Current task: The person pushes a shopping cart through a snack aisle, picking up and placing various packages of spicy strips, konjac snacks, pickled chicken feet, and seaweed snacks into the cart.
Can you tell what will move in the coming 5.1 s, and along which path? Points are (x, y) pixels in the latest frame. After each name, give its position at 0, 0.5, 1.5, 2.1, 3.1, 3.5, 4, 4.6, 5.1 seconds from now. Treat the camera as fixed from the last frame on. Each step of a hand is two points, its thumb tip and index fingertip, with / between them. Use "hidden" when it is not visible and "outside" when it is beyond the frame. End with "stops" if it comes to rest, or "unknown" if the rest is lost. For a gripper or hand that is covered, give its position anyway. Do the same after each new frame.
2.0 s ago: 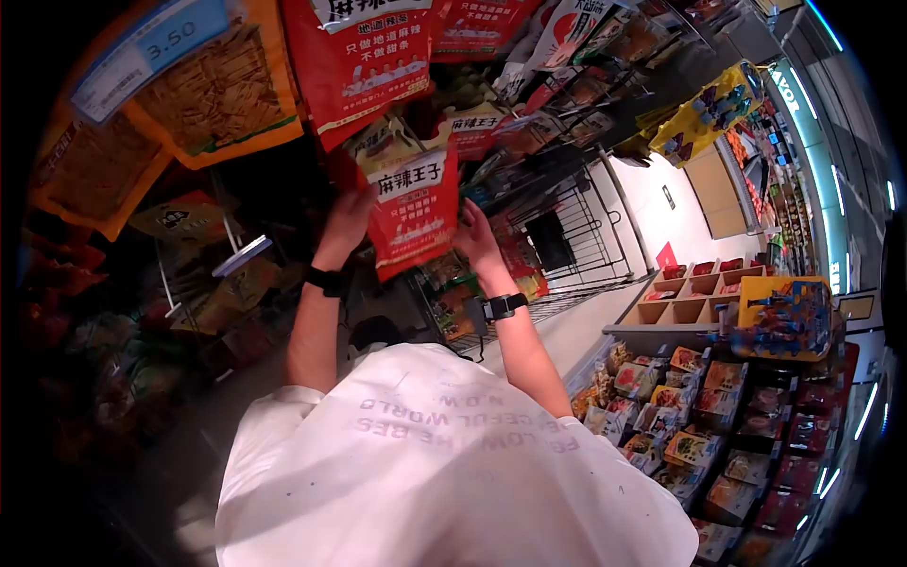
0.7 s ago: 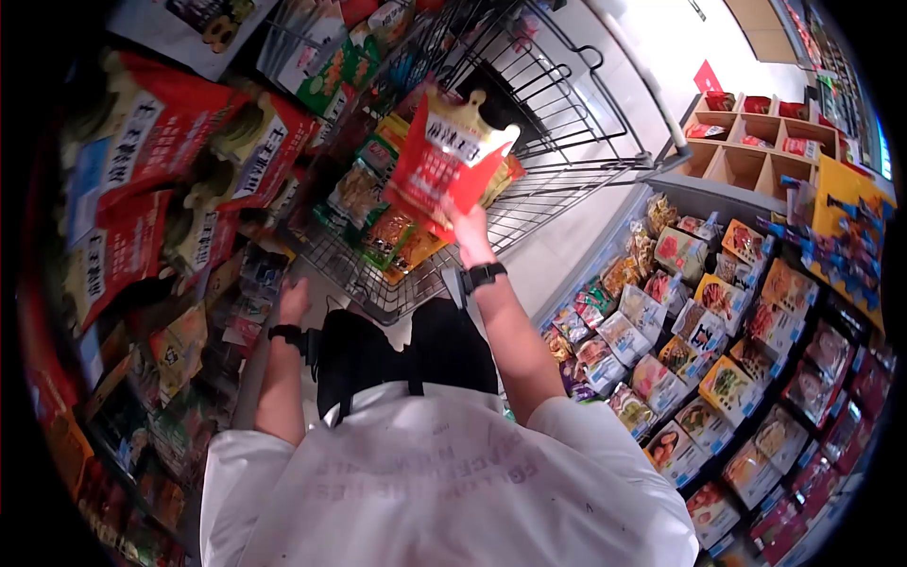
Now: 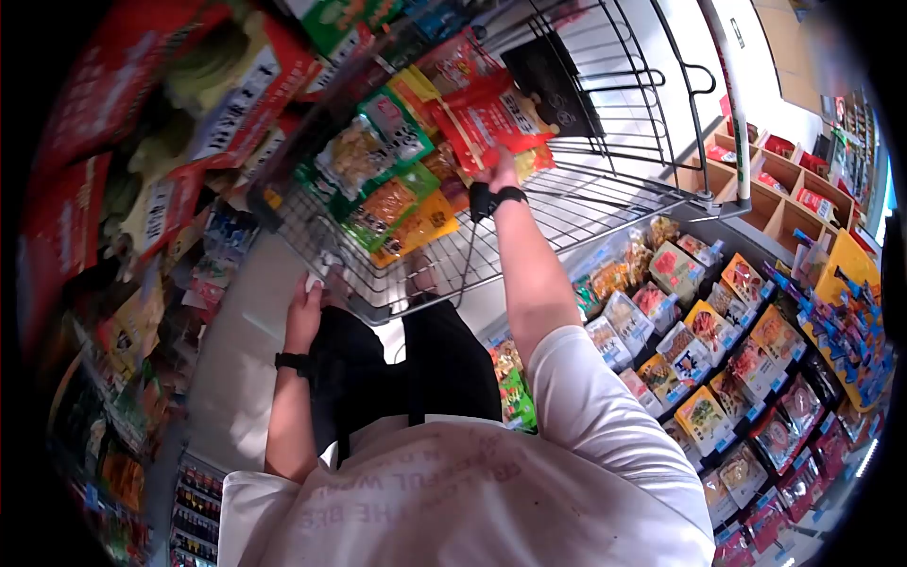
red spicy strip packet: (248, 99) (248, 99) (153, 66) (262, 275) (456, 103) (461, 66) (458, 74) stops
red spicy strip packet: hidden hidden hidden (245, 94) (245, 94) (245, 94) (245, 94) outside (360, 158)
left hand: (315, 279)/(310, 269) (144, 289)/(157, 271) unknown
right hand: (500, 142)/(489, 144) (445, 244)/(443, 236) (478, 371)/(459, 340) (343, 502)/(328, 456) (430, 161)/(433, 151) (441, 87)/(443, 89) (343, 241)/(341, 243) (371, 332)/(366, 314) (431, 452)/(392, 401)

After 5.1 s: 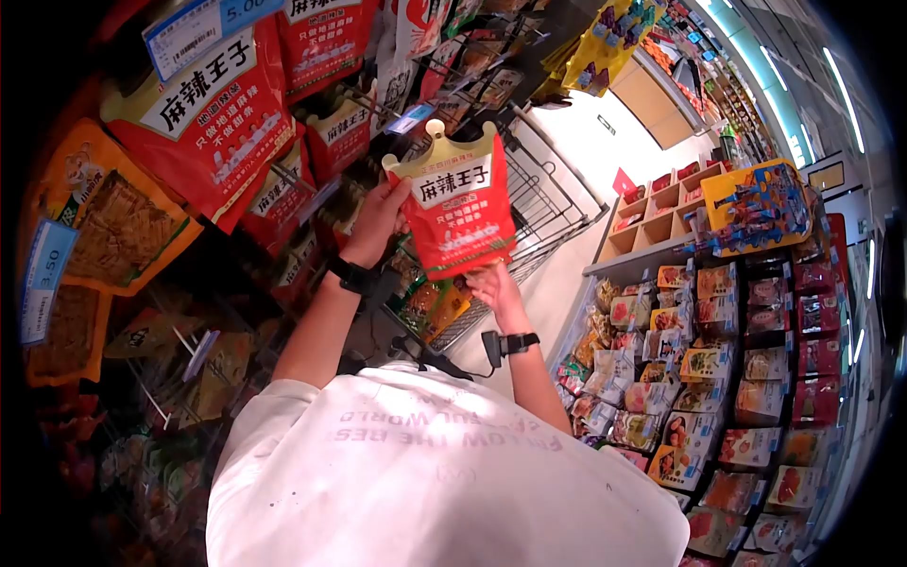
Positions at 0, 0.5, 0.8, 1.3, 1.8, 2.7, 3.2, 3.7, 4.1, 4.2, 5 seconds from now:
red spicy strip packet: (456, 201) (453, 292) (460, 311) (460, 273) (447, 218) (442, 223) stops
left hand: (407, 179)/(413, 189) (417, 244)/(423, 252) (441, 256)/(446, 268) (398, 297)/(397, 297) (404, 307)/(392, 301) (401, 315)/(392, 311) (418, 272)/(414, 274) (404, 217)/(406, 219) (432, 217)/(429, 220) (441, 198)/(436, 199) (391, 104)/(364, 90)
right hand: (500, 260)/(480, 260) (504, 297)/(481, 293) (482, 331)/(472, 323) (483, 266)/(476, 267) (449, 218)/(449, 222) (451, 279)/(452, 283) (487, 292)/(486, 293) (511, 280)/(512, 271) (529, 274)/(529, 271) (535, 271)/(535, 267) (548, 286)/(546, 283)

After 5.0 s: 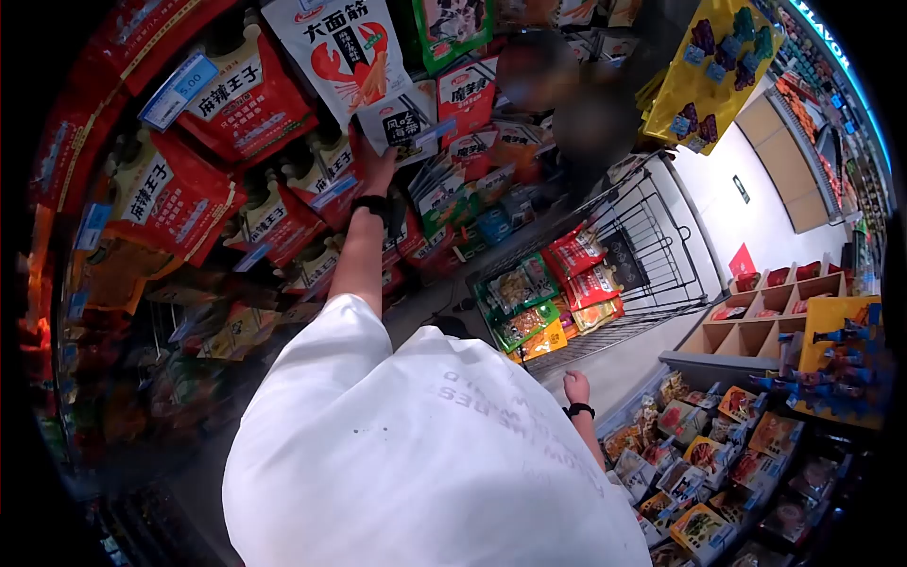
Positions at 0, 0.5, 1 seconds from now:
white seaweed snack packet: (401, 125) (404, 136) (451, 226)
left hand: (393, 145)/(370, 128) (407, 152)/(402, 151) (425, 212)/(436, 207)
right hand: (563, 373)/(565, 368) (522, 375)/(519, 377) (507, 260)/(499, 259)

